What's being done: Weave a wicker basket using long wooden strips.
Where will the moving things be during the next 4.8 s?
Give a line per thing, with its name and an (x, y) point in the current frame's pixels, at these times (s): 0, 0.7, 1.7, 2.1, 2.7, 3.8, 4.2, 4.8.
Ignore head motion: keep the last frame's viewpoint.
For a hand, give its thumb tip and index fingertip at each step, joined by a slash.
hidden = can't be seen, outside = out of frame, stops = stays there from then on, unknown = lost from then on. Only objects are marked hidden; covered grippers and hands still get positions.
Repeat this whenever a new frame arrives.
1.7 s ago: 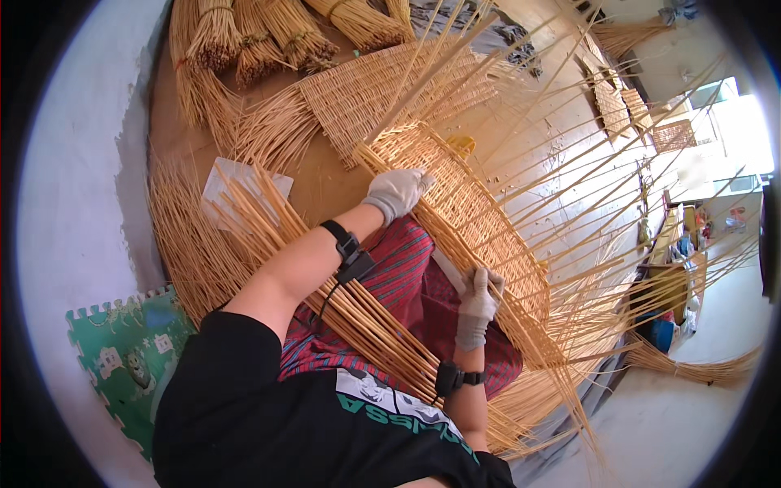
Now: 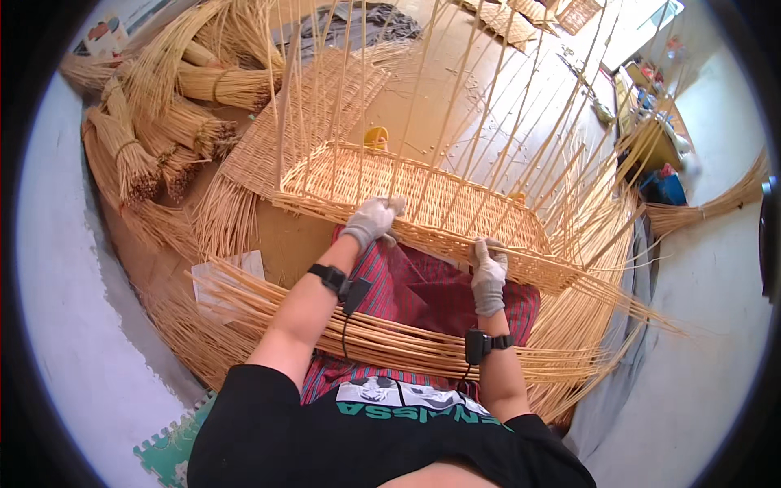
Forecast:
long wicker strip: (525, 254) (512, 239) (521, 237) (522, 249) (526, 206) (540, 253) (547, 270) (537, 264)
left hand: (403, 204)/(398, 213) (398, 209)/(388, 214) (438, 220)/(424, 225) (443, 201)/(423, 186) (462, 227)/(455, 230) (494, 236)/(484, 239) (519, 247)/(518, 236) (518, 242)/(508, 235)
right hand: (482, 242)/(486, 241) (483, 232)/(475, 229) (512, 217)/(519, 204) (506, 240)/(509, 237) (523, 201)/(530, 181) (547, 242)/(563, 230) (558, 269)/(565, 270) (559, 270)/(568, 265)

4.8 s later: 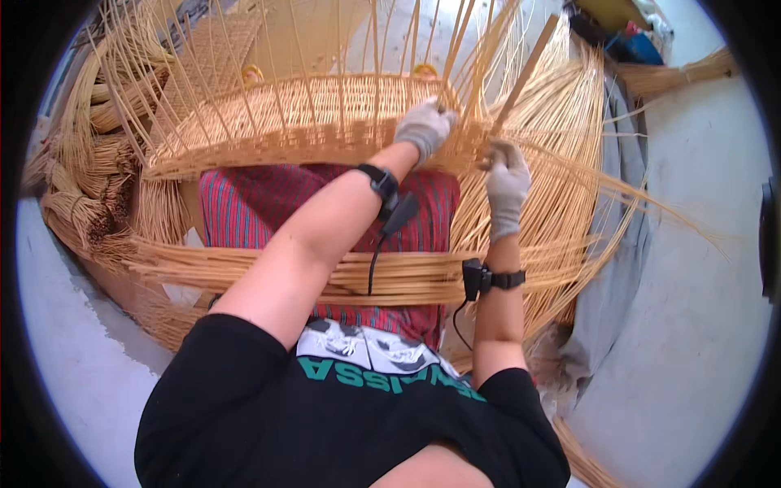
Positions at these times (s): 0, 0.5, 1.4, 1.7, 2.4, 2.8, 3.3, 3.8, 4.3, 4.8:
unfinished wicker basket: (311, 122) (319, 122) (295, 124) (295, 124) (296, 116) (301, 112) (293, 115) (319, 109) (291, 127) (308, 120)
long wicker strip: hidden hidden (339, 190) (367, 117) (374, 129) (367, 123) (388, 91) (206, 14) (357, 118) (392, 116)
left hand: (451, 113)/(438, 109) (229, 214)/(234, 208) (252, 205)/(248, 201) (185, 166)/(178, 151) (189, 168)/(189, 154) (205, 136)/(203, 131) (230, 143)/(222, 148) (234, 136)/(229, 153) (238, 133)/(221, 151) (264, 121)/(258, 117)
right hand: (512, 135)/(525, 127) (473, 132)/(477, 119) (329, 191)/(331, 174) (374, 109)/(384, 104) (368, 126)/(373, 127) (369, 121)/(375, 122) (346, 99)/(355, 99) (188, 44)/(202, 13) (346, 105)/(329, 119) (357, 111)/(348, 119)

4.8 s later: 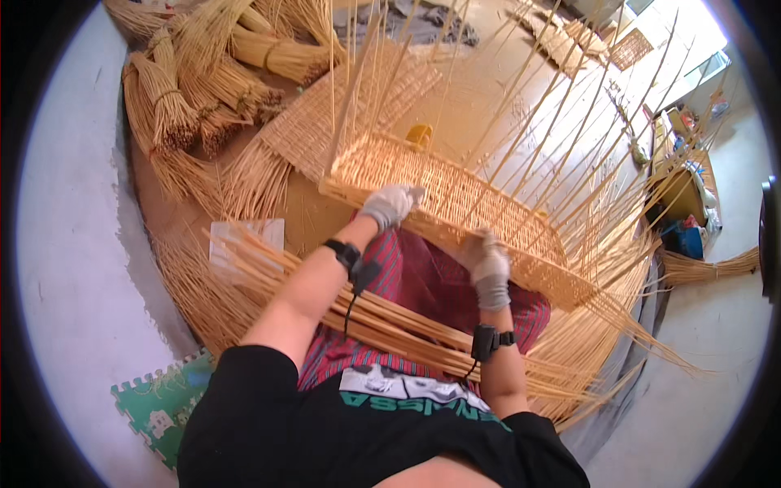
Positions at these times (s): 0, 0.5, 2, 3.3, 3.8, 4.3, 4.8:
unfinished wicker basket: (451, 213) (457, 211) (460, 218) stops
long wicker strip: (512, 250) (481, 109) (548, 257) (570, 264) (582, 187) (574, 283) (582, 284)
left hand: (421, 191)/(413, 182) (427, 199)/(416, 207) (470, 222)/(456, 203) (509, 213)/(487, 193) (525, 240)/(516, 244) (544, 245)/(542, 226) (552, 257)/(537, 259)
right hand: (490, 231)/(480, 232) (472, 126)/(495, 98) (546, 253)/(546, 246) (550, 261)/(549, 255) (572, 202)/(587, 186) (584, 284)/(591, 284) (599, 280)/(613, 271)

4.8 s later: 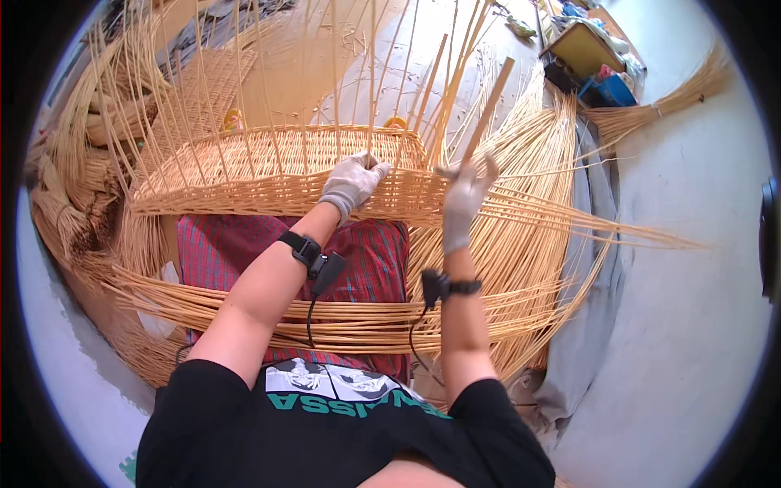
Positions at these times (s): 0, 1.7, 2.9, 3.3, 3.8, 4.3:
unfinished wicker basket: (293, 173) (280, 189) (280, 189) (280, 189) (275, 192) (283, 190)
long wicker strip: hidden (213, 318) (200, 389) (197, 355) (217, 322) (263, 198)
left hand: (386, 164)/(374, 175) (143, 326)/(143, 318) (159, 246)/(153, 227) (138, 209)/(154, 200) (130, 201)/(151, 223) (138, 201)/(158, 217)
right hand: (455, 160)/(470, 140) (226, 330)/(216, 323) (144, 346)/(149, 331) (158, 340)/(159, 324) (186, 296)/(195, 300) (236, 211)/(240, 208)

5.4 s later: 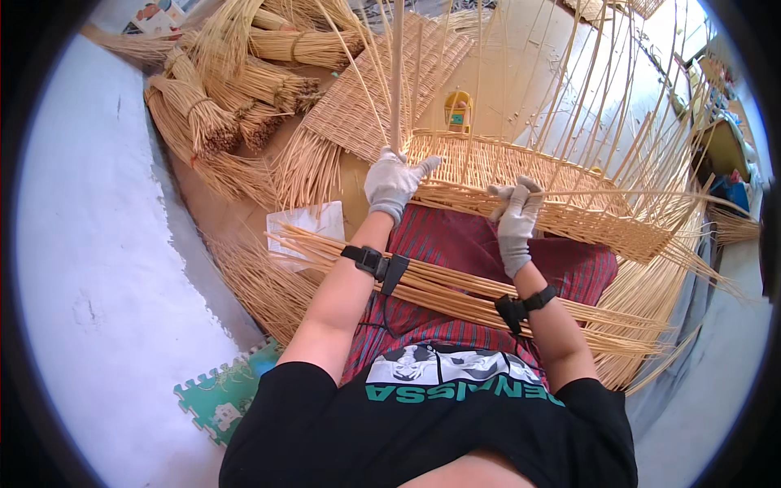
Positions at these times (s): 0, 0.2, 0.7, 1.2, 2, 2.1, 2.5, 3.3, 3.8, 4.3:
unfinished wicker basket: (525, 185) (517, 187) (527, 185) (514, 181) (517, 181) (520, 185) (516, 183) (501, 179) (511, 182) (516, 183)
long wicker strip: (555, 193) (530, 214) (589, 205) (499, 49) (583, 189) (565, 124) (606, 198) (611, 174) (608, 160) (627, 184)
left hand: (439, 165)/(399, 165) (427, 156)/(399, 167) (437, 150)/(433, 139) (466, 168)/(468, 169) (507, 177)/(504, 179) (511, 180)/(506, 184) (520, 172)/(495, 147) (537, 185)/(524, 193) (540, 184)/(525, 194) (578, 198)/(567, 202)
right hand: (522, 187)/(522, 179) (498, 206)/(494, 199) (550, 190)/(557, 189) (502, 89)/(514, 58) (565, 183)/(576, 178) (559, 142)/(570, 122) (577, 194)/(580, 186) (604, 172)/(625, 150) (595, 167)/(616, 148) (611, 188)/(620, 177)

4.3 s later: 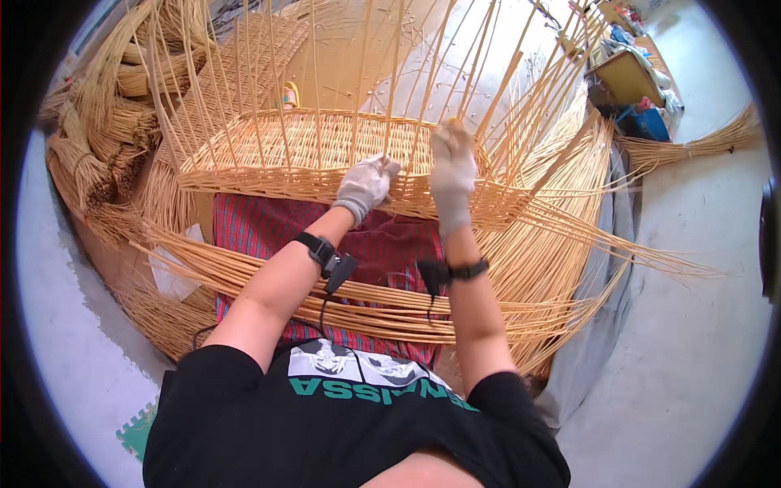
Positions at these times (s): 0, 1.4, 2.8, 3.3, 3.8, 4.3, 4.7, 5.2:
unfinished wicker basket: (342, 161) (349, 163) (328, 164) (328, 164) (328, 164) (325, 158) (334, 158) (337, 160)
long wicker strip: (458, 128) (512, 189) hidden hidden hidden hidden hidden hidden
long wicker strip: hidden hidden (307, 262) (280, 265) (370, 202) (370, 212) (366, 188) (246, 52)
left hand: (397, 160)/(391, 167) (476, 171)/(468, 170) (179, 262)/(175, 254) (208, 243)/(208, 239) (203, 188)/(200, 171) (204, 186)/(200, 170) (206, 178)/(202, 163) (243, 160)/(248, 170)
right hand: (430, 138)/(439, 122) (529, 184)/(538, 181) (301, 263)/(294, 255) (245, 269)/(244, 243) (323, 186)/(336, 186) (308, 198)/(320, 195) (324, 182)/(332, 184) (234, 83)/(238, 39)

